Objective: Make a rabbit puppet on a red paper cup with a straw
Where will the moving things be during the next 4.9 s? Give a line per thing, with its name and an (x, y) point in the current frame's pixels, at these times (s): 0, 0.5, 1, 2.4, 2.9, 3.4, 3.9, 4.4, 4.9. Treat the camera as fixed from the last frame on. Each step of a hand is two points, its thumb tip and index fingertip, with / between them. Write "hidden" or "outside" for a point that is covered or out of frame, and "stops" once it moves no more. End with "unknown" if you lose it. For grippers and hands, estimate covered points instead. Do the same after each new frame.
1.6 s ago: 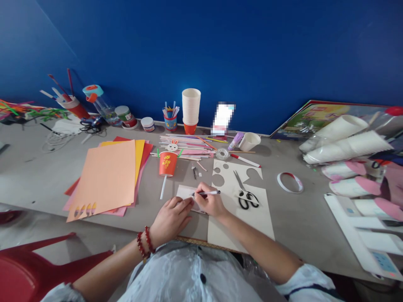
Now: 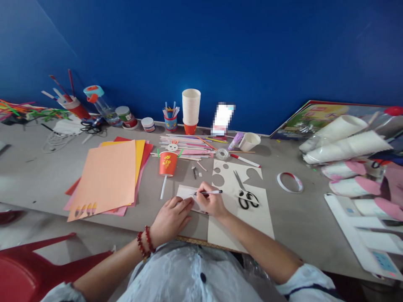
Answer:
left hand: (190, 217)/(195, 204) (191, 216)/(196, 204) (186, 204)/(192, 198) (189, 202)/(191, 199) stops
right hand: (198, 192)/(200, 196) (197, 190)/(196, 189) (199, 188)/(197, 186) (200, 198)/(201, 201) stops

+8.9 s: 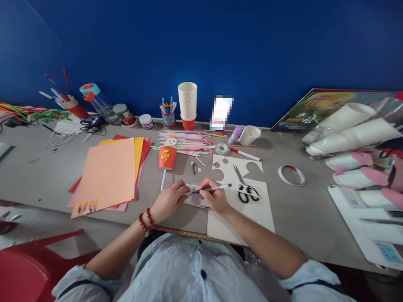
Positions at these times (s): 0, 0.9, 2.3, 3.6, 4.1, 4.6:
white pen with black grip: (213, 189) (208, 192) (202, 194) stops
right hand: (200, 191)/(202, 191) (196, 193)/(197, 195) (192, 196)/(193, 197) stops

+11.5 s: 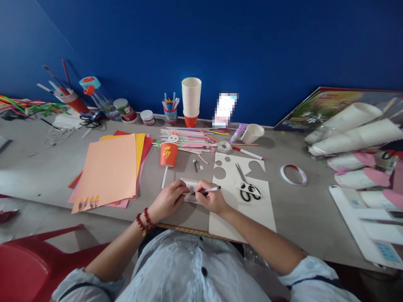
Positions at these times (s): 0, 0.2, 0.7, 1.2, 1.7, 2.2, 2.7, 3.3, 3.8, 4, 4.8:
white pen with black grip: (207, 190) (207, 190) (212, 190) (225, 184) (259, 183) (243, 171) (235, 168) stops
black-handled scissors: (246, 184) (246, 184) (246, 184) (246, 184) (246, 184) (246, 184) (246, 184) (250, 183) (248, 181) (246, 182) (233, 205)
small white paper cutout: hidden hidden hidden (189, 192) (188, 193) (195, 187) (208, 181) (207, 178) (207, 178) (209, 179) (223, 189)
left hand: (183, 194)/(191, 192) (183, 195)/(191, 192) (183, 194)/(190, 192) (186, 195)/(192, 190) (187, 195)/(189, 193) (194, 188)/(195, 186) (210, 180)/(204, 180) (208, 178)/(203, 177) (208, 177)/(203, 177) (210, 179)/(204, 178) (226, 187)/(220, 186)
right hand: (197, 192)/(199, 195) (198, 192)/(199, 195) (201, 190)/(202, 194) (211, 181)/(211, 183) (241, 175)/(239, 174) (244, 170)/(236, 162) (249, 175)/(247, 171) (249, 189)/(250, 191) (250, 192)/(256, 192) (251, 193)/(256, 195) (234, 220)/(227, 218)

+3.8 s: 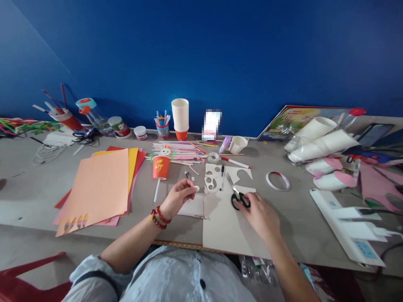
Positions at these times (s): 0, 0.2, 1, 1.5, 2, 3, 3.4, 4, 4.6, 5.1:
black-handled scissors: (234, 190) (233, 190) (217, 212) (216, 212) (216, 211) (249, 195) (245, 193) stops
small white paper cutout: (197, 189) (199, 190) (210, 198) (208, 199) (209, 198) (205, 200) (197, 198) (204, 212) hidden hidden
left hand: (198, 188)/(193, 188) (199, 189)/(195, 189) (212, 196)/(207, 196) (210, 198)/(206, 196) (210, 197)/(206, 196) (207, 198)/(202, 198) (199, 199)/(196, 198) (202, 212)/(202, 212) (182, 188)/(188, 188) (209, 193)/(207, 189)
right hand: (239, 200)/(245, 200) (240, 201)/(245, 203) (222, 227)/(217, 227) (221, 228)/(218, 229) (220, 228)/(219, 230) (245, 202)/(254, 206) (250, 203)/(258, 203) (204, 214)/(206, 214) (249, 208)/(251, 210) (232, 205)/(235, 209)

